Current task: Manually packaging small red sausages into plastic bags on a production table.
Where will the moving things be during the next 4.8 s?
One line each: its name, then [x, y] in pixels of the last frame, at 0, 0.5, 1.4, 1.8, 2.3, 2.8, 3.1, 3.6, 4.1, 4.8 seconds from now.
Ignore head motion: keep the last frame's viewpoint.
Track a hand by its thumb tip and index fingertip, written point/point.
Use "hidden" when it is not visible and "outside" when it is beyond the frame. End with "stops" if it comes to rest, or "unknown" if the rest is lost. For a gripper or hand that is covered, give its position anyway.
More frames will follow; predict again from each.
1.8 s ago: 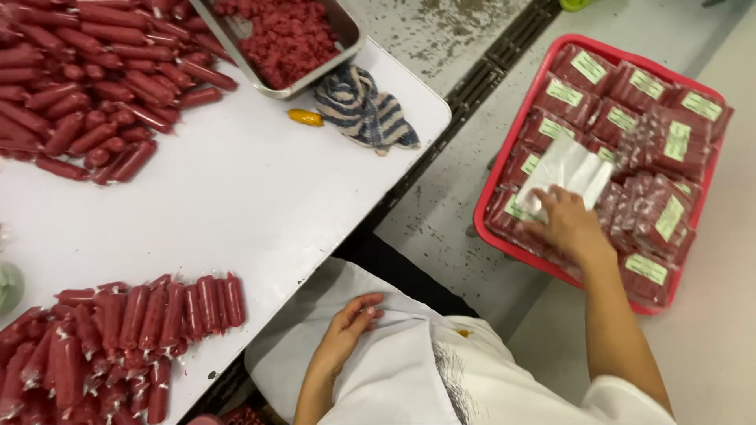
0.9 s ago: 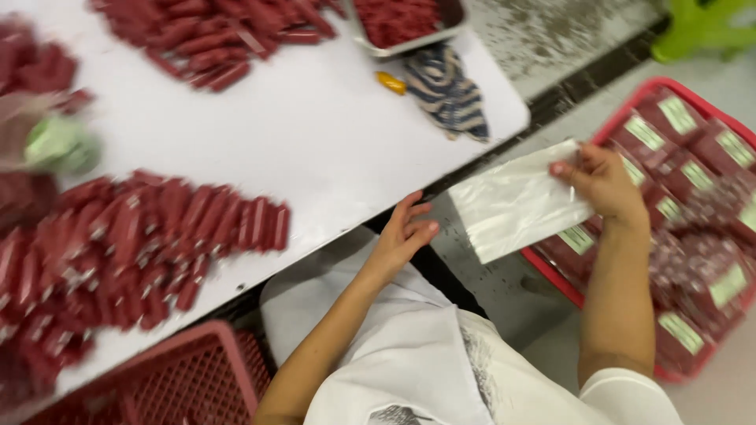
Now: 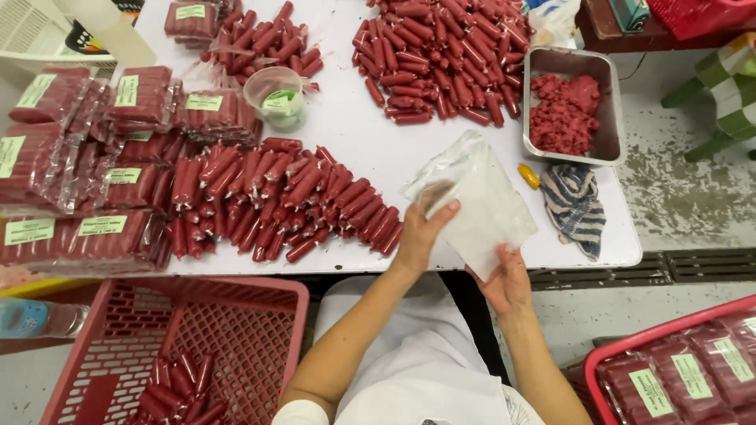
stack of clear plastic bags: [472, 203] [491, 234] [506, 182] [497, 187] stops
clear plastic bag: hidden hidden hidden hidden [537, 269] [376, 312] [322, 317] [317, 305] [338, 328] [363, 303]
small bunch of green labels: hidden hidden hidden hidden hidden hidden hidden [285, 101] [465, 142] [491, 188]
left hand: [463, 203]/[455, 185] [467, 210]/[454, 188] [493, 177]/[490, 146] [514, 226]/[513, 223] [499, 283]/[497, 247] [358, 315]/[346, 318] [309, 329]/[308, 330] [301, 321]/[303, 320] [324, 330]/[326, 326] [368, 302]/[356, 299]
right hand: [504, 242]/[500, 226] [516, 256]/[515, 242] [571, 224]/[574, 210] [523, 230]/[521, 208] [584, 243]/[583, 240] [372, 186]/[369, 180] [282, 91]/[284, 99] [294, 84]/[293, 82] [480, 148]/[477, 137] [370, 322]/[367, 305]

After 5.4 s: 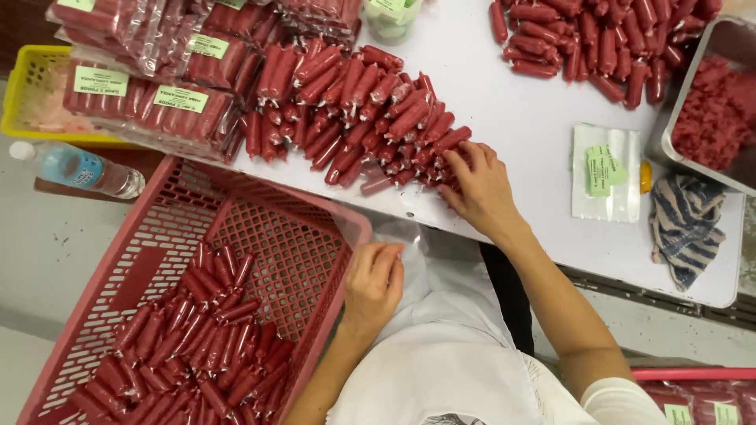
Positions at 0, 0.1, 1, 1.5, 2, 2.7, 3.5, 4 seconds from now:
clear plastic bag: [378, 234] [376, 238] [392, 241] [384, 242] [511, 247] [547, 209] [550, 223] [553, 227]
handful of small red sausages: [455, 179] [458, 177] [485, 159] [464, 151] [549, 167] [576, 249] [548, 214] [558, 233]
left hand: [394, 254]/[401, 247] [392, 258]/[399, 252] [415, 266]/[422, 260] [408, 263]/[411, 257] [538, 277]/[538, 276] [562, 218]/[562, 216] [593, 254]/[592, 245] [564, 228]/[567, 219]
right hand: [440, 185]/[446, 152] [444, 184]/[465, 147] [501, 127]/[497, 133] [444, 119]/[453, 119] [565, 147]/[576, 132] [574, 256]/[594, 242] [554, 245]/[571, 229] [549, 244]/[566, 219]

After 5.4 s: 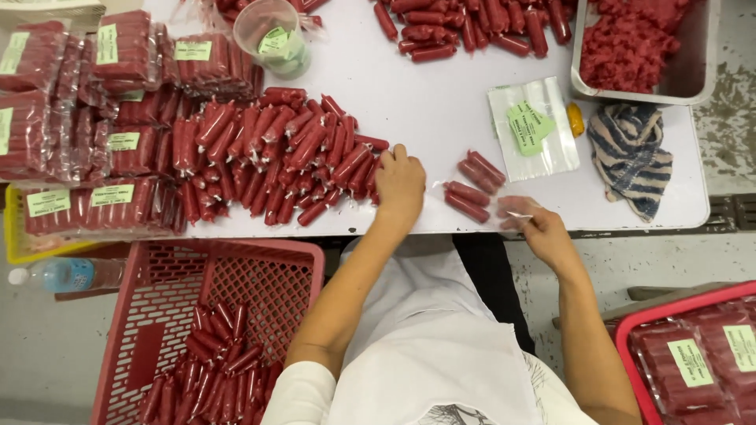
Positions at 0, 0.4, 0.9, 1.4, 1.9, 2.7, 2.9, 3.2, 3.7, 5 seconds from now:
clear plastic bag: [482, 194] [481, 193] [493, 191] [487, 192] [481, 185] [473, 178] [479, 180] [474, 196] [465, 194] [468, 189]
handful of small red sausages: [474, 187] [474, 187] [482, 184] [482, 186] [480, 179] [468, 170] [477, 171] [473, 186] [461, 185] [464, 178]
left hand: [412, 170]/[410, 165] [430, 179]/[430, 175] [474, 187]/[471, 174] [481, 182]/[469, 166] [475, 181]/[466, 159] [505, 237]/[498, 191] [481, 213]/[488, 192] [460, 233]/[459, 212] [470, 227]/[471, 217] [474, 228]/[477, 225]
right hand: [520, 217]/[496, 207] [494, 235]/[491, 221] [577, 246]/[591, 241] [479, 221]/[480, 208] [480, 222]/[484, 201] [513, 239]/[527, 237] [489, 205]/[494, 174] [471, 221]/[481, 186] [469, 213]/[474, 185] [531, 135]/[542, 135]

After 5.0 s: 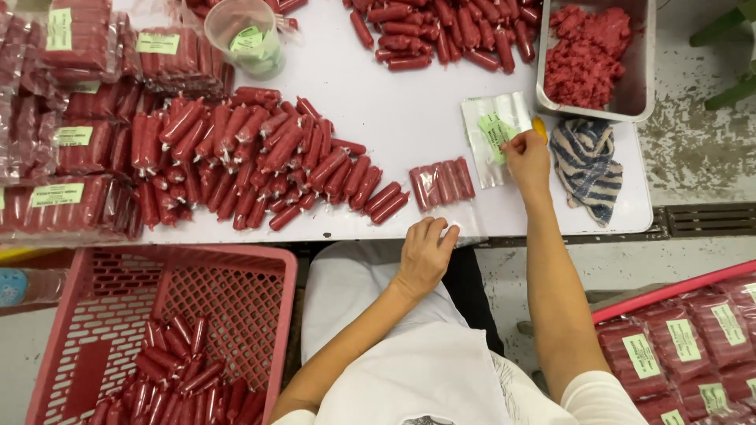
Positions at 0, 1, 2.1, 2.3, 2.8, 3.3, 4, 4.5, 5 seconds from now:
clear plastic bag: [445, 195] [462, 206] [486, 219] [471, 195] [450, 217] [453, 218] [456, 219] [194, 94] [39, 30]
single green label: [502, 137] [467, 210] [468, 224] [465, 200] hidden hidden [453, 211] [181, 86] [23, 19]
handful of small red sausages: [442, 184] [455, 197] [466, 227] [466, 205] [449, 211] [451, 215] [453, 221] [203, 92] [59, 31]
left hand: [452, 233]/[454, 230] [484, 243]/[487, 241] [500, 187]/[501, 183] [471, 165]/[465, 158] [446, 232]/[441, 231] [461, 216]/[458, 197] [448, 236]/[416, 181] [200, 131]/[161, 113] [75, 72]/[19, 45]
right hand: [501, 146]/[511, 147] [471, 220]/[473, 226] [510, 238]/[511, 234] [484, 192]/[514, 154] [470, 230]/[469, 225] [464, 224]/[456, 215] [476, 204]/[485, 186] [223, 80]/[217, 51] [50, 2]/outside

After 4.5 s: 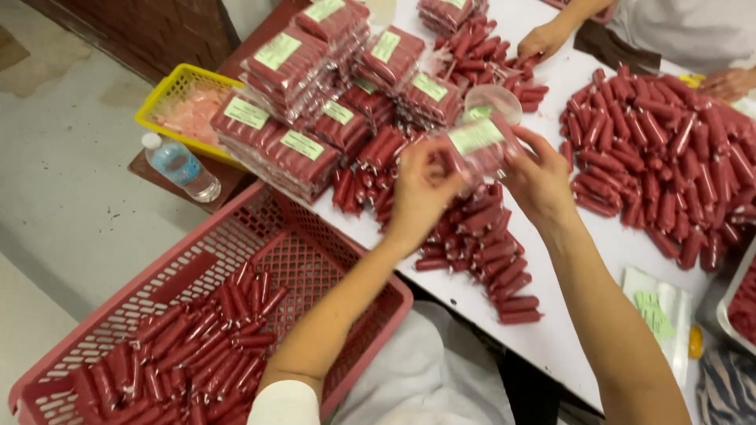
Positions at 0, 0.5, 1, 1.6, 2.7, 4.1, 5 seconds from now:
clear plastic bag: [478, 148] [389, 50] [384, 49] [389, 46] [391, 50] [383, 45] [379, 50]
single green label: [475, 137] [383, 32] [379, 32] [381, 31] [382, 33] [384, 27] [389, 34]
handful of small red sausages: [478, 148] [389, 50] [384, 49] [389, 46] [391, 50] [383, 45] [379, 50]
left hand: [470, 177]/[447, 146] [387, 77]/[369, 43] [386, 72]/[364, 67] [386, 62]/[355, 57] [385, 61]/[352, 60] [393, 78]/[368, 41] [645, 372]/[649, 376]
right hand: [506, 151]/[513, 128] [402, 26]/[404, 23] [402, 17]/[400, 35] [432, 85]/[462, 81] [429, 66]/[431, 34] [450, 77]/[452, 65] [696, 402]/[688, 389]

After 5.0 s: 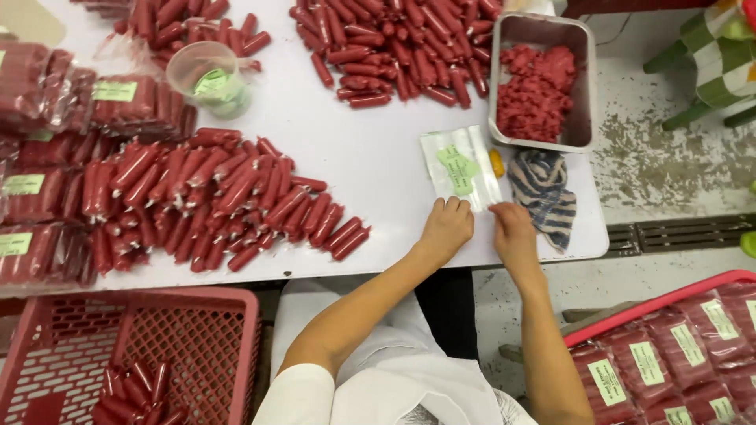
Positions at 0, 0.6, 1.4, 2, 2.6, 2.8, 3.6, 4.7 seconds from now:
clear plastic bag: hidden [429, 233] [405, 245] [392, 248] [204, 324] [253, 314] [302, 275] [301, 282]
handful of small red sausages: [347, 238] [347, 238] [347, 238] [347, 238] [339, 239] [346, 234] [335, 227] [324, 227]
left hand: [461, 216]/[464, 217] [433, 259]/[435, 256] [376, 215]/[369, 199] [396, 258]/[387, 253] [247, 329]/[248, 327] [287, 333]/[290, 322] [304, 286]/[299, 257] [302, 296]/[296, 255]
right hand: [497, 215]/[487, 209] [471, 178]/[467, 168] [431, 223]/[429, 217] [416, 257]/[422, 239] [350, 256]/[338, 251] [354, 253]/[348, 248] [328, 208]/[335, 201] [307, 205]/[318, 199]

